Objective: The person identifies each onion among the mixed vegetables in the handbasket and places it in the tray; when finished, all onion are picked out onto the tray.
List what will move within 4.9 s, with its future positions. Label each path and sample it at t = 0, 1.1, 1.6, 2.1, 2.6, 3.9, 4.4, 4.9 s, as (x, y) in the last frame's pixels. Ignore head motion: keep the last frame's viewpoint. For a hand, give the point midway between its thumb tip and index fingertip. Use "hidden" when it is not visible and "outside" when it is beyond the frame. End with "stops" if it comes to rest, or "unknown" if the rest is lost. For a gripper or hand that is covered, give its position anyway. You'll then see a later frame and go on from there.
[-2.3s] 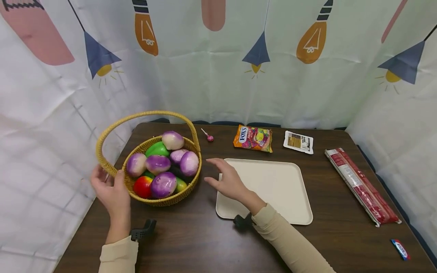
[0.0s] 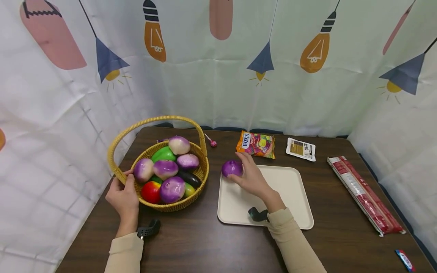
white and purple onion: (172, 190) (172, 190) (221, 171) (260, 155) (265, 167) (258, 174) stops
right hand: (224, 166) (159, 190) (209, 173) (253, 155) (258, 166) (170, 173) (152, 169) (149, 171)

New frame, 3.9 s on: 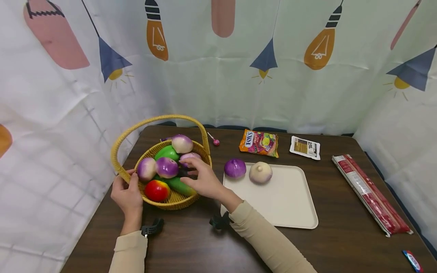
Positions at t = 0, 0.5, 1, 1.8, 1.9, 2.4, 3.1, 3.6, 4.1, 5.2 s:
white and purple onion: (167, 168) (167, 167) (166, 171) (210, 170) (221, 170) (274, 160) (288, 175) stops
white and purple onion: (182, 143) (182, 143) (182, 143) (182, 143) (182, 143) (182, 143) (182, 143) (182, 143) (182, 143) (175, 150)
right hand: (173, 172) (155, 169) (152, 170) (199, 170) (212, 170) (269, 159) (283, 174) (283, 161) (190, 159) (166, 148)

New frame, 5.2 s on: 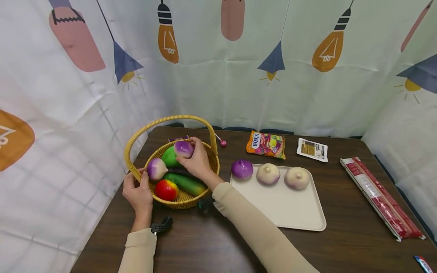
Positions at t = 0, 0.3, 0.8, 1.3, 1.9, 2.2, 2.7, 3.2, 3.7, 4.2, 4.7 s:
white and purple onion: (184, 149) (186, 158) (224, 173) (251, 167) (248, 189) (245, 195) stops
right hand: (175, 148) (176, 158) (211, 171) (239, 168) (241, 194) (238, 199) (237, 196) (224, 176) (183, 160) (182, 158) (182, 156)

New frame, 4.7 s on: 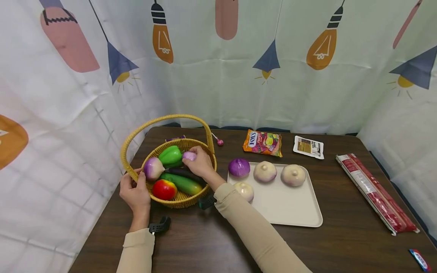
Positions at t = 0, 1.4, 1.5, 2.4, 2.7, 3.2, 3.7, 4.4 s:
purple onion: (190, 157) (242, 167) (248, 168) (270, 195) stops
right hand: (179, 156) (233, 169) (241, 170) (263, 197) (265, 195) (245, 182) (171, 170) (143, 166)

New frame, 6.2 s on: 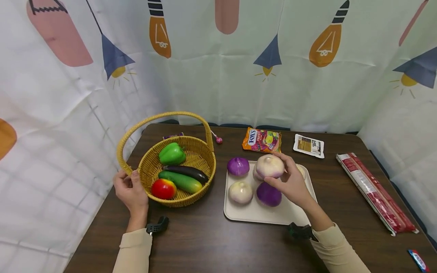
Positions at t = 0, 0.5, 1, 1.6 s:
white and purple onion: (270, 168) (301, 176) (308, 195) (301, 199)
right hand: (265, 167) (299, 176) (305, 194) (300, 200)

